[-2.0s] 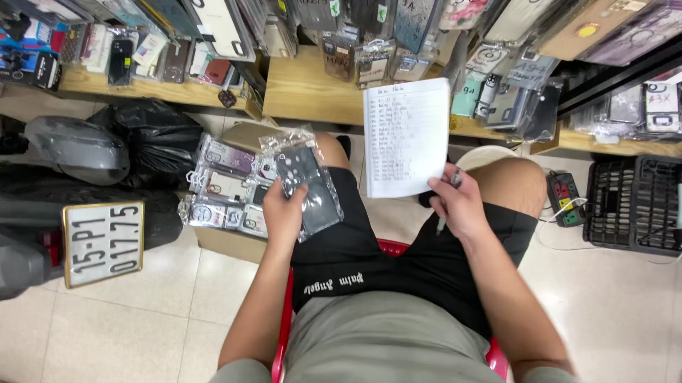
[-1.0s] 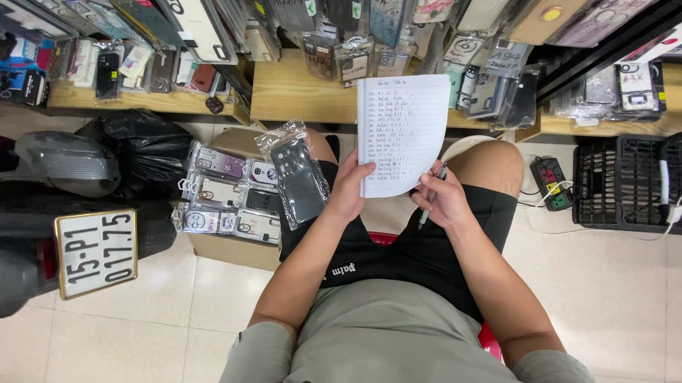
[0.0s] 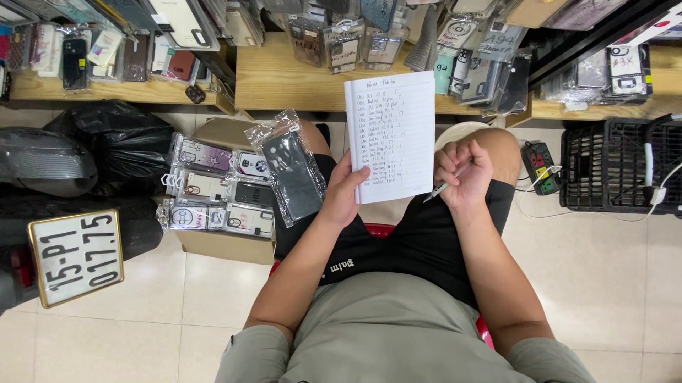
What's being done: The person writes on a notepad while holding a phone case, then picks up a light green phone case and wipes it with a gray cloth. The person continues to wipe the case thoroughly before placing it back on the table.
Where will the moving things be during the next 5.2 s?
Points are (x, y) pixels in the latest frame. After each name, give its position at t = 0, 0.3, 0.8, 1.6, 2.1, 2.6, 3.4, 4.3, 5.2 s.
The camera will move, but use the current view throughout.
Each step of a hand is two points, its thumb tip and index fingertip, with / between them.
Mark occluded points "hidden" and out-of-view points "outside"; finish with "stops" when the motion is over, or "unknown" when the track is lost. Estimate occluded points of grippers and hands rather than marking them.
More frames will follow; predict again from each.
white lined notepad: (391, 137) (380, 143) (384, 153) (386, 157) stops
clear ballpoint pen: (448, 182) (475, 184) (431, 219) (416, 253) (408, 255) (409, 257) stops
left hand: (368, 168)/(370, 141) (358, 173)/(360, 146) (356, 188)/(360, 157) (354, 200)/(361, 170) stops
right hand: (476, 142)/(463, 158) (515, 159)/(480, 158) (419, 204)/(429, 215) (369, 230)/(380, 237) (366, 230)/(373, 236) (369, 230)/(376, 240) (370, 229)/(380, 243) stops

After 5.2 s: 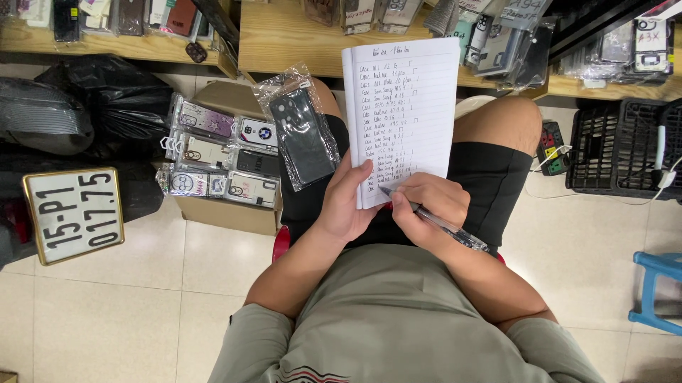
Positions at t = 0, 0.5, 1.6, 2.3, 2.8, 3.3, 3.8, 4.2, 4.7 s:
clear ballpoint pen: (434, 219) (435, 220) (440, 218) (440, 220) (448, 218) stops
right hand: (393, 185)/(401, 204) (396, 186)/(401, 204) (398, 185)/(407, 203) (400, 186)/(409, 206) (405, 186)/(417, 204) stops

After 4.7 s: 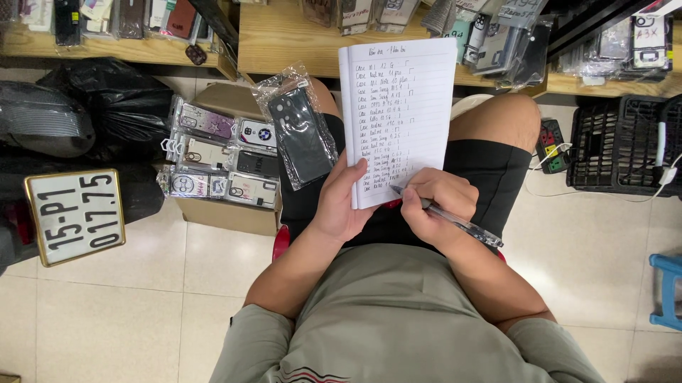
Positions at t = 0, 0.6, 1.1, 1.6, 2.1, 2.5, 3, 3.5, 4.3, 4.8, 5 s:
white lined notepad: (397, 120) (395, 119) (393, 118) (393, 119) (391, 121) (392, 127) (376, 113) (394, 81) (392, 61) stops
clear ballpoint pen: (447, 216) (452, 213) (456, 210) (453, 213) (463, 195) (474, 156) (441, 129) (418, 86) (406, 58) (396, 60) (395, 58)
left hand: (362, 160)/(373, 132) (361, 160)/(372, 131) (359, 158)/(371, 130) (358, 159)/(369, 131) (359, 156)/(369, 129) (369, 155)/(375, 128) (370, 130)/(359, 108) (405, 173)/(407, 171) (412, 177)/(404, 184) (411, 173)/(423, 170) (318, 126)/(322, 127)
right hand: (404, 183)/(415, 202) (408, 180)/(420, 200) (411, 178)/(422, 198) (408, 180)/(420, 200) (443, 171)/(435, 166) (434, 125)/(447, 138) (399, 125)/(394, 120) (404, 83)/(411, 87) (406, 63)/(417, 48) (397, 72)/(410, 55) (393, 79)/(407, 62)

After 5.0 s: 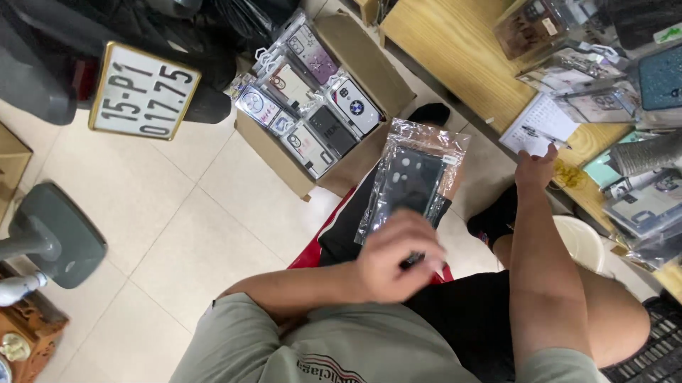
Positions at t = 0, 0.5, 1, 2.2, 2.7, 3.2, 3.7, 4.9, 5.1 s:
dark phone case in clear wrapper: (410, 186) (418, 202) (359, 121) (325, 122) (332, 119) stops
light green phone case marked A94: (604, 167) (604, 167) (604, 167) (604, 167) (604, 167) (604, 167) (604, 167) (624, 160) (626, 162)
left hand: (440, 258)/(441, 258) (389, 217)/(386, 192) (346, 142)/(330, 124) (338, 152)/(334, 136) (336, 179)/(331, 168) (438, 169)/(454, 140) (483, 183)/(467, 174) (486, 178)/(480, 154) (488, 177)/(483, 154)
right hand: (523, 151)/(551, 144) (561, 173)/(561, 160) (621, 298)/(622, 285) (618, 291)/(630, 283) (612, 279)/(612, 273) (610, 265)/(603, 266) (592, 200)/(585, 201) (617, 180)/(619, 177) (619, 175)/(619, 176)

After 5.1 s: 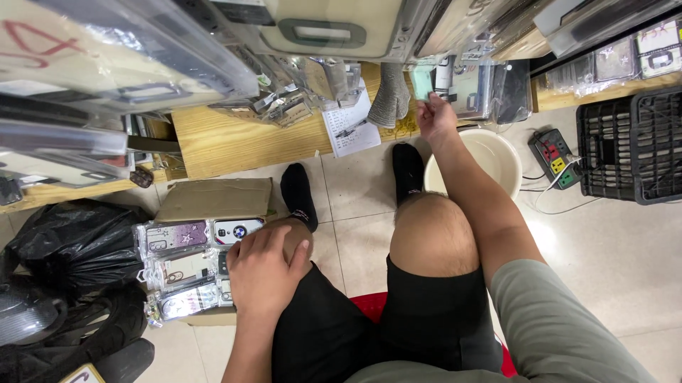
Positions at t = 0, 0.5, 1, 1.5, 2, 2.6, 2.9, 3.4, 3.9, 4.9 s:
light green phone case marked A94: (423, 83) (445, 120) (364, 204) (285, 167) (289, 167) (268, 162) (289, 169) (309, 193) (301, 193) (311, 176)
gray cloth: (390, 98) (390, 98) (390, 98) (390, 98) (390, 98) (390, 98) (390, 98) (390, 98) (385, 90) (388, 154)
left hand: (304, 243)/(287, 230) (303, 244)/(286, 230) (289, 269)/(284, 198) (299, 168)/(267, 125) (303, 174)/(276, 126) (273, 155)/(230, 125) (268, 163)/(287, 131) (251, 192)/(330, 144) (240, 184)/(320, 148) (298, 163)/(318, 141)
right hand: (429, 95)/(430, 96) (463, 141)/(472, 132) (434, 241)/(425, 204) (370, 153)/(363, 146) (380, 146)/(383, 149) (321, 159)/(330, 157) (350, 143)/(355, 142) (394, 90)/(402, 71) (404, 67)/(403, 79) (409, 130)/(417, 127)

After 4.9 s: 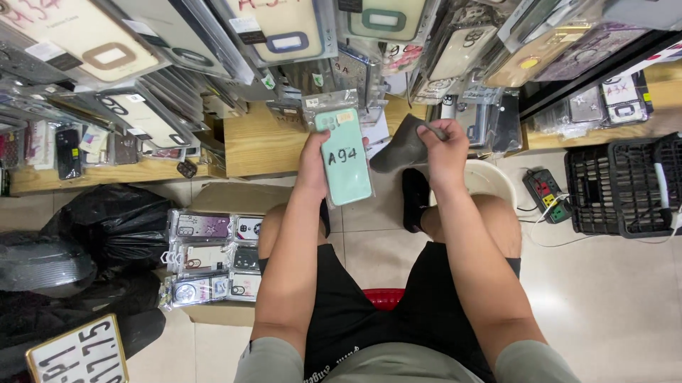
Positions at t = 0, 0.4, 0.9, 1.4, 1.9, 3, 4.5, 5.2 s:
light green phone case marked A94: (343, 154) (348, 134) (369, 183) (350, 180) (346, 176) (335, 150) (361, 148) (326, 114)
gray cloth: (404, 147) (394, 138) (383, 145) (385, 139) (388, 136) (449, 141) (356, 193) (366, 153)
left hand: (339, 132)/(353, 125) (342, 141)/(354, 132) (366, 131)/(370, 130) (337, 121)/(334, 139) (327, 127)/(333, 129) (324, 140)/(335, 131) (319, 146)/(327, 144) (311, 137)/(309, 136)
right hand: (422, 128)/(428, 126) (404, 131)/(407, 123) (398, 144)/(402, 129) (442, 118)/(456, 97) (465, 110)/(474, 95) (456, 117)/(458, 110) (390, 186)/(373, 174) (436, 130)/(439, 132)

